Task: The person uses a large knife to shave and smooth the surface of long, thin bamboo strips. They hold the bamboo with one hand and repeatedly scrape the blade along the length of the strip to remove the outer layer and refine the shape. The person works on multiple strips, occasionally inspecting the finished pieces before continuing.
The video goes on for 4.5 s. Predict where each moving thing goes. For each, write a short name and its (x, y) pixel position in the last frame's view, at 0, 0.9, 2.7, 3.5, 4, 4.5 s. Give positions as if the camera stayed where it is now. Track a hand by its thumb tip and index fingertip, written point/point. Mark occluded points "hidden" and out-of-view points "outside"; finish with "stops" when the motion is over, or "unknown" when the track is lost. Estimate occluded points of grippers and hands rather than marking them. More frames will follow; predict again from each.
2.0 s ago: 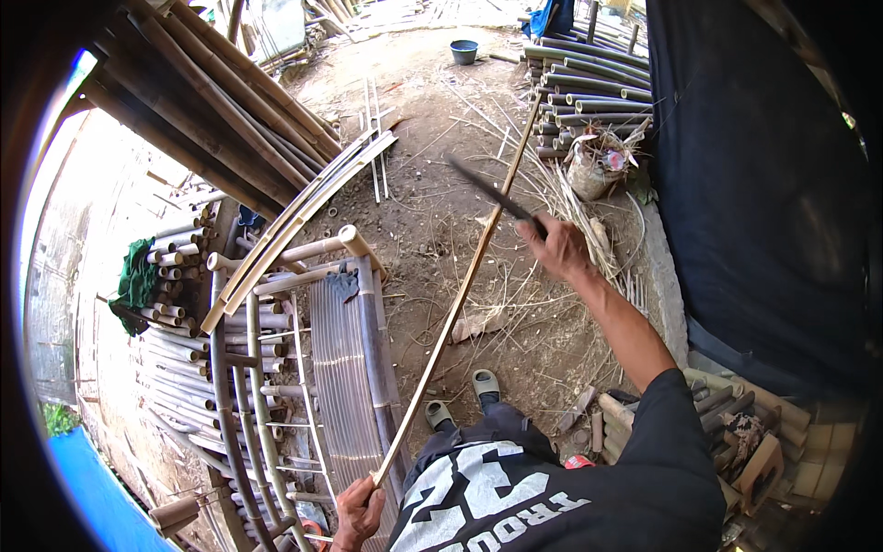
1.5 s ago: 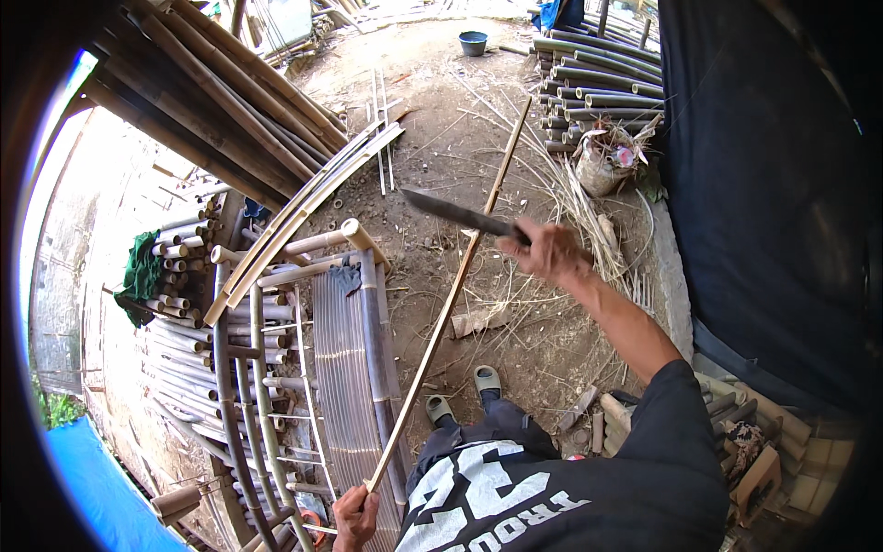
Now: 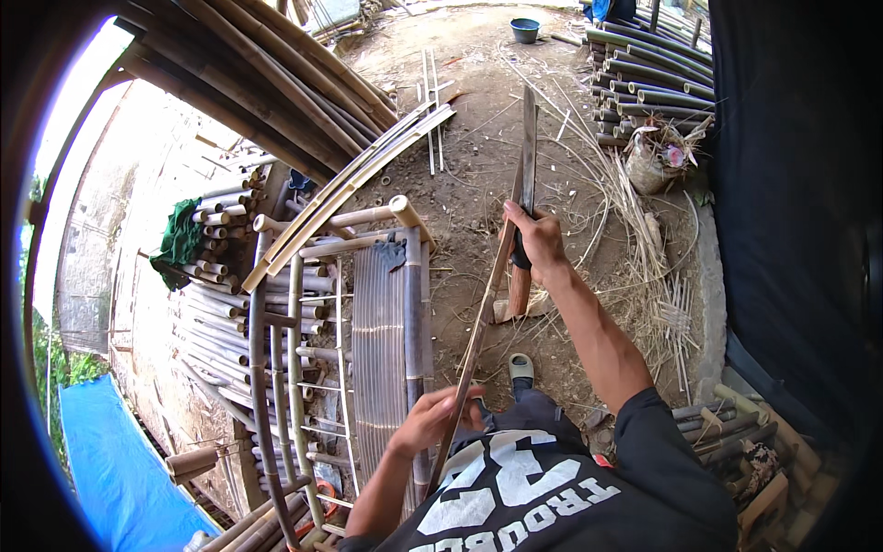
large knife with wooden handle: (527, 200) (453, 296) (528, 207) (503, 313) (536, 249) (614, 263)
long thin bamboo strip: (487, 304) (454, 309) (488, 315) (485, 312) (499, 320) (530, 328)
left hand: (446, 400)/(475, 395) (440, 399)/(442, 391) (431, 473)/(435, 449) (429, 444)/(427, 426) (430, 453)/(430, 436) (422, 447)/(428, 431)
right hand: (511, 202)/(510, 220) (468, 328)/(497, 323) (546, 239)/(551, 252) (520, 315)/(542, 307) (549, 274)/(561, 283) (625, 245)/(601, 276)

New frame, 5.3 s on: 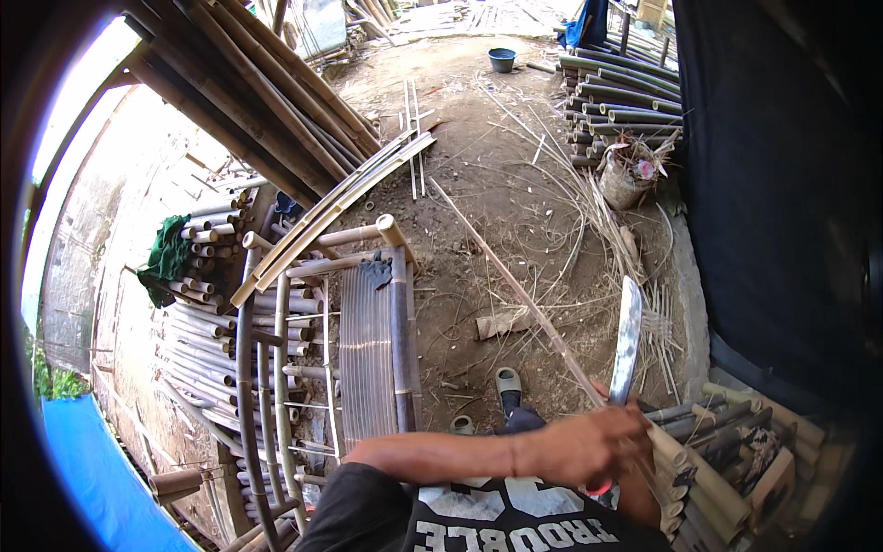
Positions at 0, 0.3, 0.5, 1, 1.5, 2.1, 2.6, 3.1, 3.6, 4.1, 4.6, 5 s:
large knife with wooden handle: (624, 370) (583, 416) (577, 441) (619, 475) (635, 529) (648, 526) (670, 512) (664, 495) (589, 470) (523, 380) (499, 362) (465, 361)
long thin bamboo strip: (541, 320) (525, 395) (520, 425) (560, 467) (615, 521) (627, 526) (660, 515) (665, 519) (671, 525) (648, 452) (571, 359) (540, 324)
left hand: (613, 472)/(649, 441) outside outside (587, 505)/(611, 510) (597, 537)/(609, 542) (618, 530)/(631, 532) (648, 524)/(665, 519) (784, 512)/(810, 473) outside/(655, 507) outside/(578, 519) (471, 545)/(497, 450) (412, 536)/(445, 448)
right hand: (601, 415)/(593, 382) (555, 447)/(557, 419) (551, 476)/(555, 447) (616, 485)/(615, 462) outside outside (653, 551)/(654, 542) (658, 508)/(654, 497) (590, 486)/(593, 479) (528, 409)/(533, 408) (501, 401)/(507, 396) (486, 396)/(487, 390)

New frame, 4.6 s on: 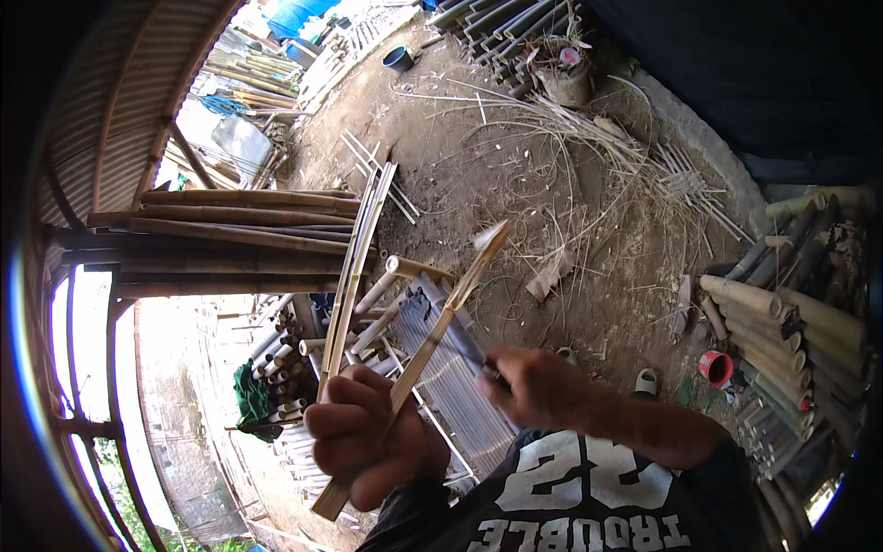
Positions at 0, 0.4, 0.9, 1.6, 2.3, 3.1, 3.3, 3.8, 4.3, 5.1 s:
large knife with wooden handle: (466, 348) (417, 368) (394, 340) (421, 310) (425, 317) (349, 347) (422, 284) (357, 185) (460, 103) (471, 96)
long thin bamboo strip: (430, 342) (417, 318) (397, 318) (377, 307) (375, 304) (366, 305) (350, 305) (381, 206) (415, 119) (403, 53)
left hand: (366, 522)/(379, 445) (319, 513)/(348, 452) (289, 497)/(325, 448) (270, 485)/(291, 437) (266, 478)/(288, 432) (252, 461)/(286, 425) (243, 446)/(272, 396) unknown
right hand: (482, 382)/(497, 371) (448, 388)/(454, 381) (430, 377)/(438, 370) (432, 345)/(438, 340) (435, 348)/(442, 347) (405, 347)/(413, 339) (441, 305)/(454, 301) (384, 217)/(417, 221) (470, 120)/(503, 129) (490, 101)/(509, 107)

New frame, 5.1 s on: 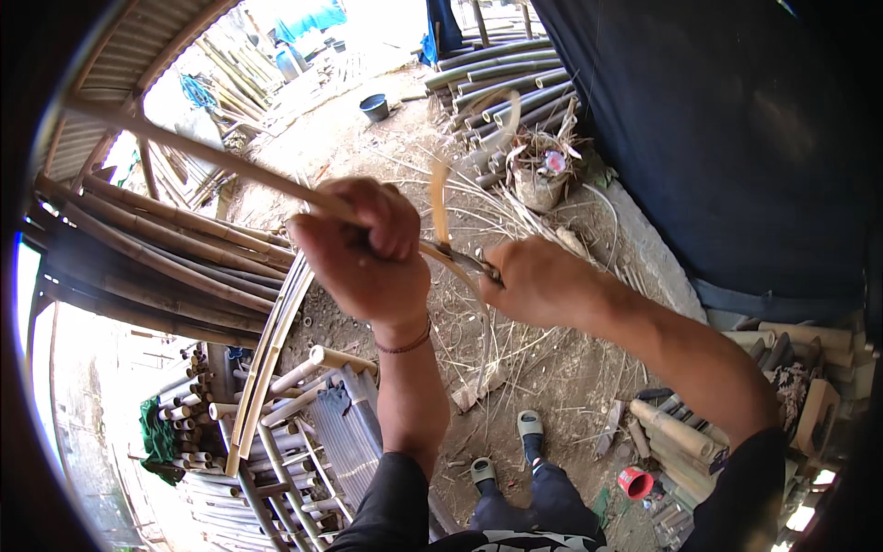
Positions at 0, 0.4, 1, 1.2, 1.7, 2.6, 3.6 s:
large knife with wooden handle: (472, 264) (469, 359) (460, 405) (458, 393) (438, 393) (466, 320) (459, 375)
long thin bamboo strip: (421, 246) (410, 316) (440, 382) (435, 379) (455, 359) (431, 265) (435, 352)
left hand: (272, 233)/(363, 212) (153, 304)/(240, 335) (351, 441)/(381, 411) (357, 437)/(390, 413) (372, 413)/(401, 400) (420, 269)/(447, 278) (386, 342)/(396, 335)
right hand: (495, 283)/(514, 292) (490, 378)/(498, 381) (478, 425)/(487, 416) (477, 416)/(487, 413) (467, 404)/(475, 399) (477, 333)/(485, 334) (472, 384)/(478, 383)

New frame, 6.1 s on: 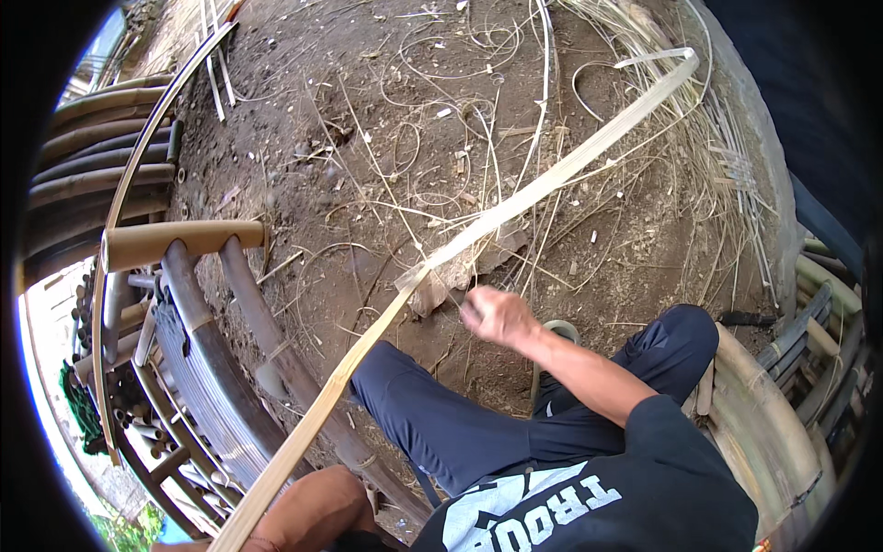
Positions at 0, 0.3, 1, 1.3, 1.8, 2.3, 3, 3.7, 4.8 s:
large knife with wooden handle: (444, 293) (434, 297) (564, 326) hidden hidden hidden hidden hidden hidden
right hand: (467, 310)/(478, 306) (471, 310)/(483, 306) (521, 389)/(515, 363) unknown

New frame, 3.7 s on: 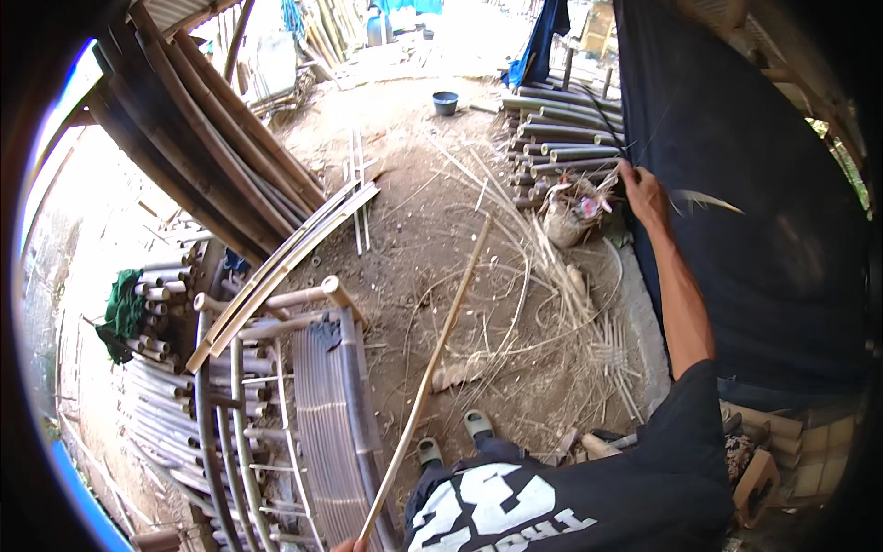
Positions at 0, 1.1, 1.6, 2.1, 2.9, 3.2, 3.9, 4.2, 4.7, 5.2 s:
large knife with wooden handle: (618, 144) (622, 155) (448, 331) (506, 260) (442, 313) (451, 311) (552, 171) (433, 373) (512, 217) (522, 239)
long thin bamboo strip: (436, 359) (503, 332) (303, 308) (457, 324) (432, 302) (445, 287) (484, 294) (445, 281) (488, 286) (488, 307)
left hand: (363, 534)/(365, 533) (386, 533)/(396, 533) (390, 334)/(382, 325) (454, 395)/(434, 373) (415, 404)/(416, 390) (408, 436)/(412, 429) (382, 502)/(386, 495) (421, 396)/(430, 387) (420, 463)/(426, 451) (426, 449)/(434, 417)
right hand: (615, 164)/(624, 182) (617, 163)/(621, 186) (442, 342)/(444, 354) (488, 261)/(489, 273) (461, 313)/(483, 307) (466, 310)/(490, 306) (562, 204)/(574, 215) (450, 378)/(474, 353) (529, 245)/(540, 258) (500, 250)/(500, 263)

